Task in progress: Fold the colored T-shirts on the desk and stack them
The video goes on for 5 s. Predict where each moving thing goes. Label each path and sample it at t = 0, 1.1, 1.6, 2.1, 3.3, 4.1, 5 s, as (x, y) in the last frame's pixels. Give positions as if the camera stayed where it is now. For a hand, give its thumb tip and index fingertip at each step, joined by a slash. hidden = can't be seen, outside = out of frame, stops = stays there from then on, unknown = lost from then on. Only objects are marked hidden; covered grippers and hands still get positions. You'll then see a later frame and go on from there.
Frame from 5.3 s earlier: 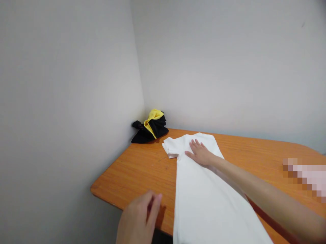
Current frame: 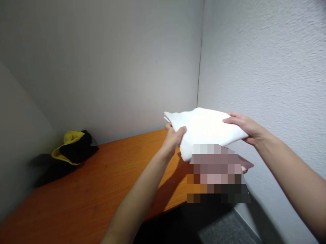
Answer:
white T-shirt: (205, 129) (176, 142) (186, 147) (201, 153) (211, 163) stops
black T-shirt with white logo: (79, 149) (79, 149) (79, 145) (136, 197) (150, 203) (158, 205) outside
left hand: (186, 131)/(176, 125) (79, 167)/(75, 162) (77, 149)/(77, 151) outside outside/(149, 216) (131, 216)/(126, 211) outside/(103, 239)

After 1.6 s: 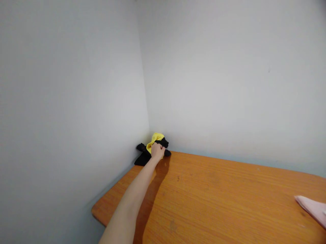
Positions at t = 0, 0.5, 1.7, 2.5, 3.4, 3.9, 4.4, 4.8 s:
black T-shirt with white logo: (164, 145) outside outside outside outside hidden hidden outside
left hand: (165, 148)/(164, 150) outside outside outside unknown

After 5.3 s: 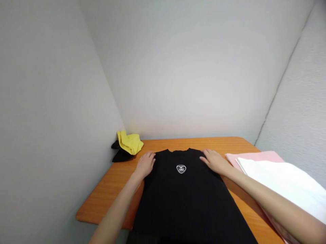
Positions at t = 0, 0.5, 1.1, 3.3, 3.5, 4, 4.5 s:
black T-shirt with white logo: (186, 200) (186, 196) (185, 191) (181, 188) (179, 188) (173, 178) (178, 178)
left hand: (154, 158)/(155, 153) (159, 160)/(158, 153) outside unknown
right hand: (201, 157)/(201, 151) (200, 164)/(203, 154) (215, 150)/(219, 151) (169, 162)/(173, 153) (164, 162)/(167, 153) (159, 164)/(165, 153) (154, 175)/(162, 165)

